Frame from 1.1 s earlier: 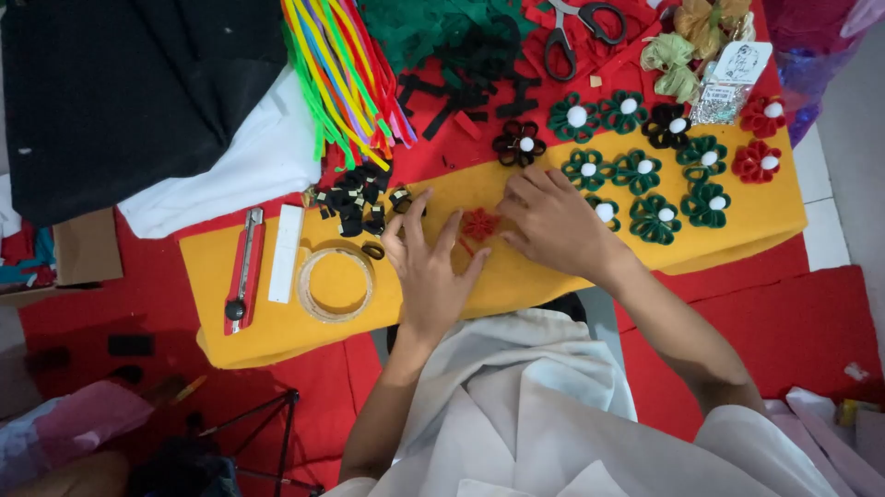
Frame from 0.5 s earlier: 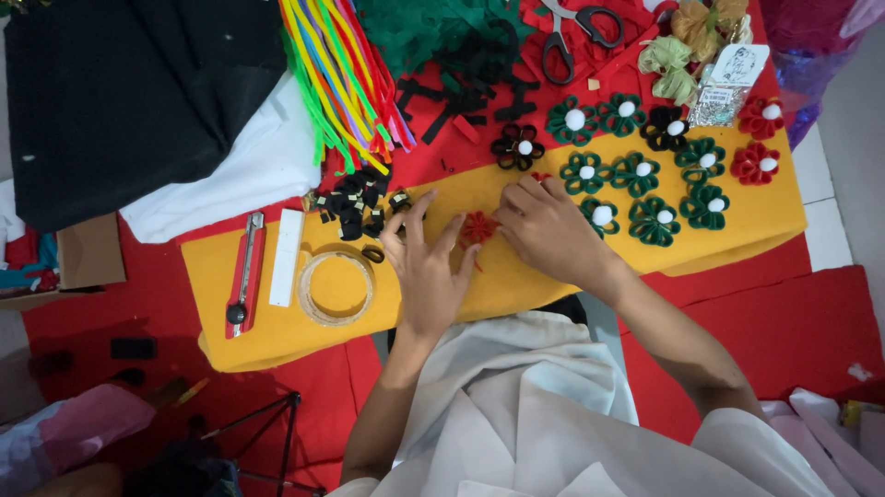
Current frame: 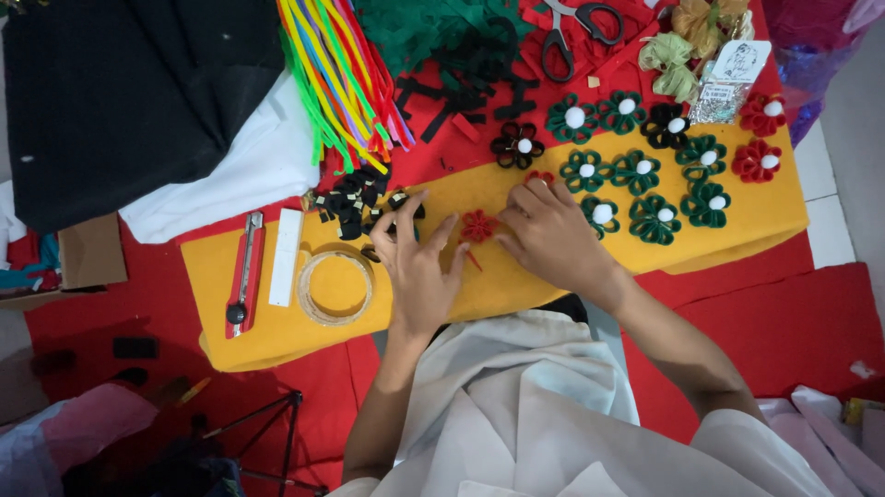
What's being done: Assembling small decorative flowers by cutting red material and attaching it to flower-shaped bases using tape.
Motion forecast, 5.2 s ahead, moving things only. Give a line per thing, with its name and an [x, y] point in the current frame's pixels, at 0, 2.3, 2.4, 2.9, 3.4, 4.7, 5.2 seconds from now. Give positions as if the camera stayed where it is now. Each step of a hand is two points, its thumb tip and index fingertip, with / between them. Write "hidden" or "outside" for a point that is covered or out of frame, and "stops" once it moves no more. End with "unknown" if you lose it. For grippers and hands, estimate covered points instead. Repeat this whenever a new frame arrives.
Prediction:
white pom-pom: hidden hidden outside [485, 223] stops
left hand: [460, 242]/[453, 219] [475, 246]/[455, 200] [474, 245]/[451, 191] [474, 248]/[446, 185] [472, 250]/[447, 201] [478, 232]/[482, 221] [475, 244]/[456, 217]
right hand: [494, 236]/[508, 223] outside outside [487, 228]/[486, 216] [489, 221]/[489, 217] [499, 210]/[507, 210] [500, 222]/[504, 218]

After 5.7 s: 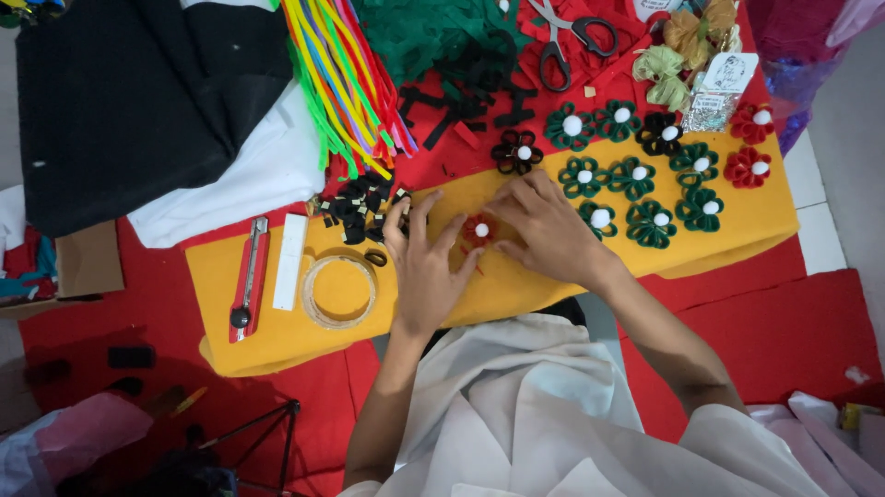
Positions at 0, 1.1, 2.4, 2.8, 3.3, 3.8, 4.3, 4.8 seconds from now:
small red felt flower: [480, 231] [480, 231] [495, 202] [502, 194] [494, 190] stops
white pom-pom: [481, 231] [481, 231] [492, 202] [499, 193] stops
left hand: [480, 246]/[462, 220] [482, 271]/[450, 197] [498, 218]/[493, 195] [503, 209]/[498, 183] [492, 221]/[499, 169] [494, 218]/[484, 179] [496, 222]/[481, 172] [383, 272]/[384, 269]
right hand: [499, 244]/[493, 213] [524, 336]/[514, 328] [460, 369]/[460, 359] [463, 367]/[458, 356] [462, 369]/[461, 356] [463, 368]/[460, 355] [463, 368]/[461, 354] [498, 313]/[486, 299]

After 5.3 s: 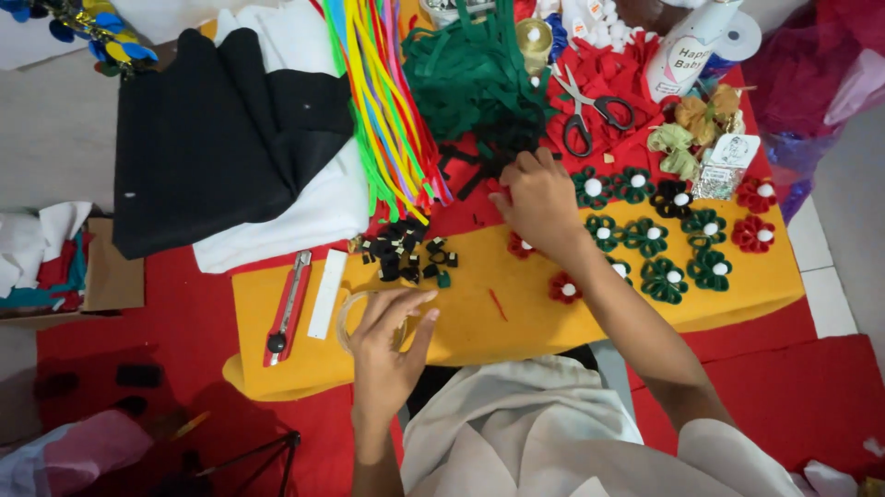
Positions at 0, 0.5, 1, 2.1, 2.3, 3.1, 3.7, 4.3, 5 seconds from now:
black-handled scissors: [585, 109] [585, 109] [585, 109] [585, 109] [585, 109] [585, 109] [585, 109] [585, 109] [634, 117]
folded red felt strip: hidden hidden hidden [515, 260] [515, 262] [512, 264] [517, 281] [510, 252] [478, 236]
left hand: [433, 312]/[434, 291] [432, 317]/[431, 296] [431, 327]/[429, 303] [517, 290]/[437, 223] [525, 289]/[448, 223] [519, 283]/[447, 227] [504, 280]/[456, 241] [506, 243]/[476, 205] [460, 222]/[435, 206]
right hand: [493, 197]/[509, 185] [594, 141]/[569, 158] [604, 40]/[600, 49] [532, 264]/[538, 256] [527, 265]/[540, 256] [532, 255]/[538, 249] [531, 276]/[538, 270] [584, 139]/[589, 129] [609, 161]/[678, 115]

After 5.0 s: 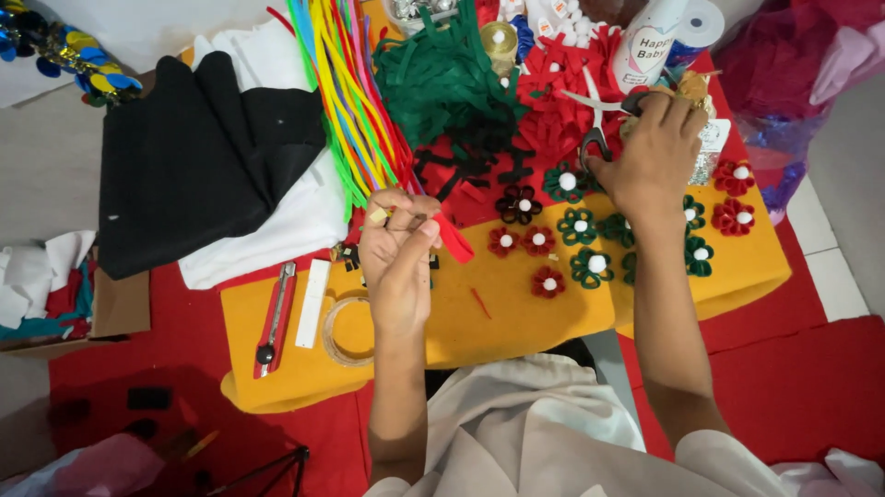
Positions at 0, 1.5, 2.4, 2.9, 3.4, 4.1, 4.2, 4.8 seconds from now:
black-handled scissors: [606, 113] [500, 318] [622, 243] [623, 245] [620, 247] [491, 130] [469, 134] [459, 277]
folded red felt strip: [454, 239] [461, 247] hidden hidden [461, 274] stops
short black felt strip: hidden hidden hidden hidden [476, 224] [475, 269] [475, 284] hidden
left hand: [434, 226]/[408, 211] [441, 245]/[422, 251] [463, 229]/[453, 215] [466, 195]/[455, 198] [452, 224]/[451, 219] [453, 262]/[458, 262] [453, 263]/[455, 261] [456, 287]/[455, 273]
right hand: [587, 158]/[648, 108] [510, 360]/[486, 340] [620, 260]/[585, 274] [604, 255]/[582, 275] [593, 254]/[583, 273] [481, 154]/[508, 143] [472, 156]/[494, 141] [478, 300]/[487, 266]

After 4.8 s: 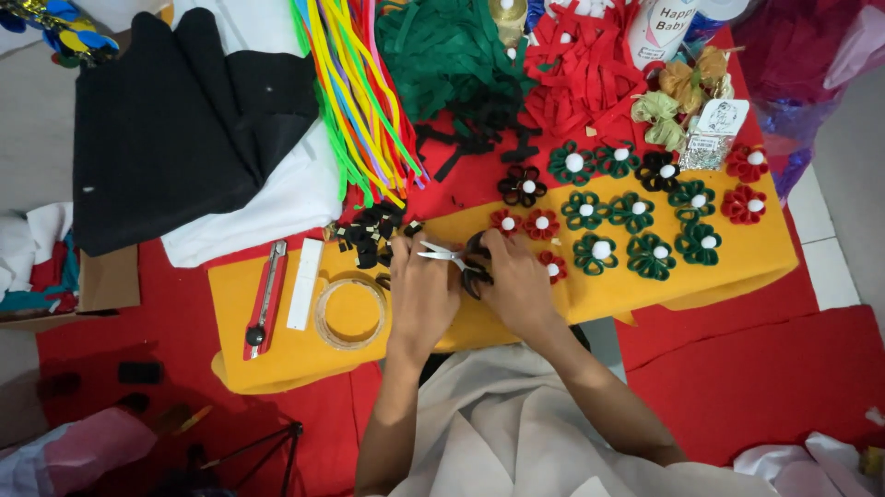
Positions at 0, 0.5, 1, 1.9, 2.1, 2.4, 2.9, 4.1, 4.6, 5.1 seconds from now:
black-handled scissors: [459, 260] [497, 156] [606, 140] [481, 363] stops
bunch of black felt scraps: [478, 130] [478, 130] [478, 130] [454, 123] [457, 112] [507, 101] [480, 105] [502, 108] [464, 106] [474, 110]
left hand: [455, 270]/[455, 255] [458, 265]/[450, 250] [457, 202]/[448, 158] [504, 129]/[518, 119] [525, 152]/[519, 123] [480, 98]/[483, 109] [448, 126]/[448, 76] [522, 58]/[516, 67] [479, 43]/[455, 45] [450, 103]/[448, 98]
right hand: [477, 283]/[487, 249] [500, 177]/[518, 155] [539, 143]/[563, 145] [488, 402]/[479, 393] [492, 405]/[482, 395] [489, 402]/[483, 397] [488, 403]/[480, 395] [485, 401]/[482, 394] stops

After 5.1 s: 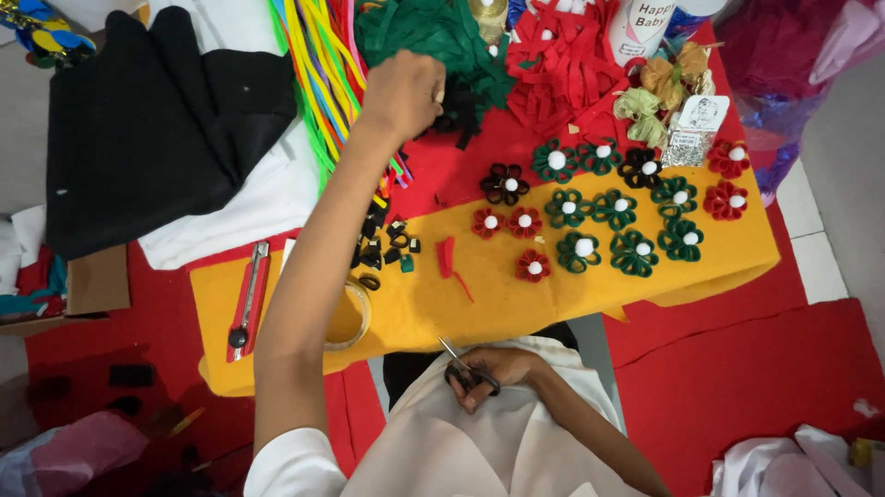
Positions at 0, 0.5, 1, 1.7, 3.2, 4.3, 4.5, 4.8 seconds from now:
black-handled scissors: [463, 367] [493, 401] [520, 88] [597, 56] [433, 228] [531, 22] [504, 55] [548, 22]
left hand: [433, 109]/[431, 104] [406, 103]/[400, 69] [376, 329]/[359, 299] [444, 320]/[436, 286] [411, 342]/[403, 317] [398, 334]/[389, 311] stops
right hand: [466, 409]/[462, 399] [509, 430]/[483, 398] [518, 114]/[542, 109] [564, 93]/[606, 66] [446, 245]/[456, 234] [533, 46]/[538, 37] [513, 68]/[524, 59] [527, 41]/[535, 24]

